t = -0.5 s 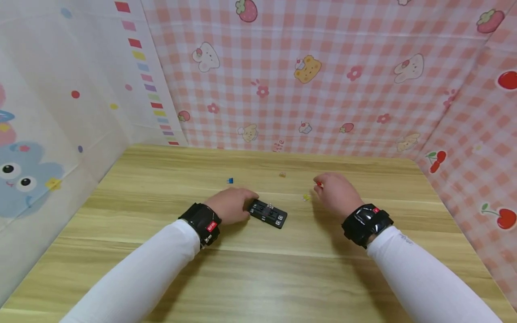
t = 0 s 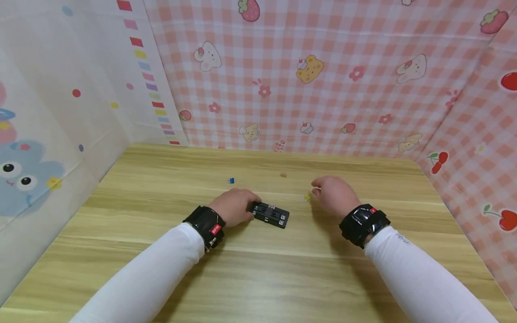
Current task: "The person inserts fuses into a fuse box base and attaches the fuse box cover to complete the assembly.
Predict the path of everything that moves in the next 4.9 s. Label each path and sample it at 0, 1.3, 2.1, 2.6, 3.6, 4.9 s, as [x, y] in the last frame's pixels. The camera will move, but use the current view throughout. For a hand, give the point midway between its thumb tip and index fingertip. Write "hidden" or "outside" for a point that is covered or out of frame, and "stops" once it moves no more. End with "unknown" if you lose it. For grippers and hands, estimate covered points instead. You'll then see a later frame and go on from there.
yellow blade fuse: [308, 196] [308, 196] [305, 197] [304, 197] [296, 189] [272, 200]
right hand: [309, 186] [307, 190] [306, 197] [306, 195] [296, 189] [271, 199]

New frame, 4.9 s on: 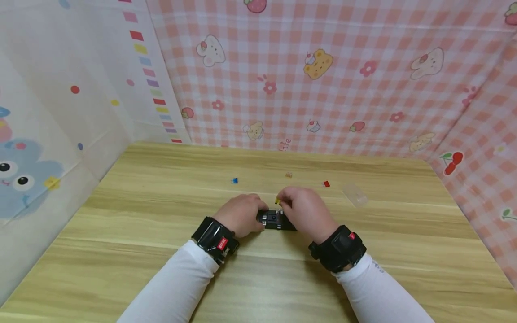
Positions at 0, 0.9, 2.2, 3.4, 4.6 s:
yellow blade fuse: [277, 202] [273, 208] [272, 213] stops
right hand: [276, 201] [272, 207] [272, 211] stops

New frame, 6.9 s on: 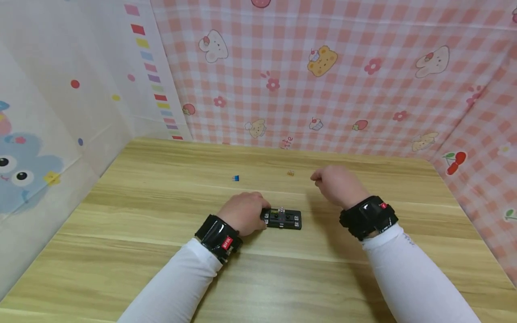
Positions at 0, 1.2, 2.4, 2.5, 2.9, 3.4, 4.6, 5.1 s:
right hand: [310, 180] [328, 177] [326, 177] [326, 176] [325, 175] [324, 175] stops

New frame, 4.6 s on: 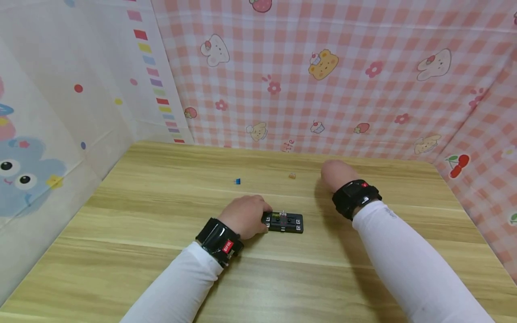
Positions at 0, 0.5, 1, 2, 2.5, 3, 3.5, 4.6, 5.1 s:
red blade fuse: hidden hidden [313, 187] [295, 205] [291, 212] [289, 213] stops
right hand: [324, 175] [323, 179] [312, 185] [293, 205] [288, 211] stops

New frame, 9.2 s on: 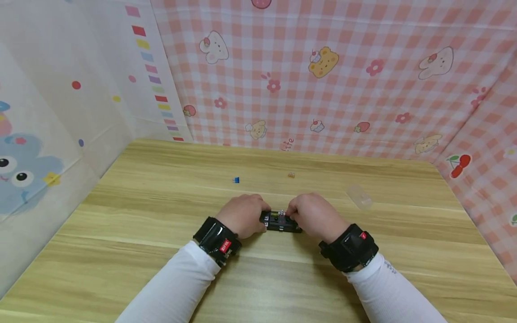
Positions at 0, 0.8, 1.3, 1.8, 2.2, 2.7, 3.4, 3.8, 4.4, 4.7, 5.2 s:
left hand: [267, 218] [267, 218] [267, 218] [267, 218] [267, 218] [253, 195] [237, 176] [238, 177] [237, 182] stops
right hand: [287, 214] [293, 217] [294, 224] stops

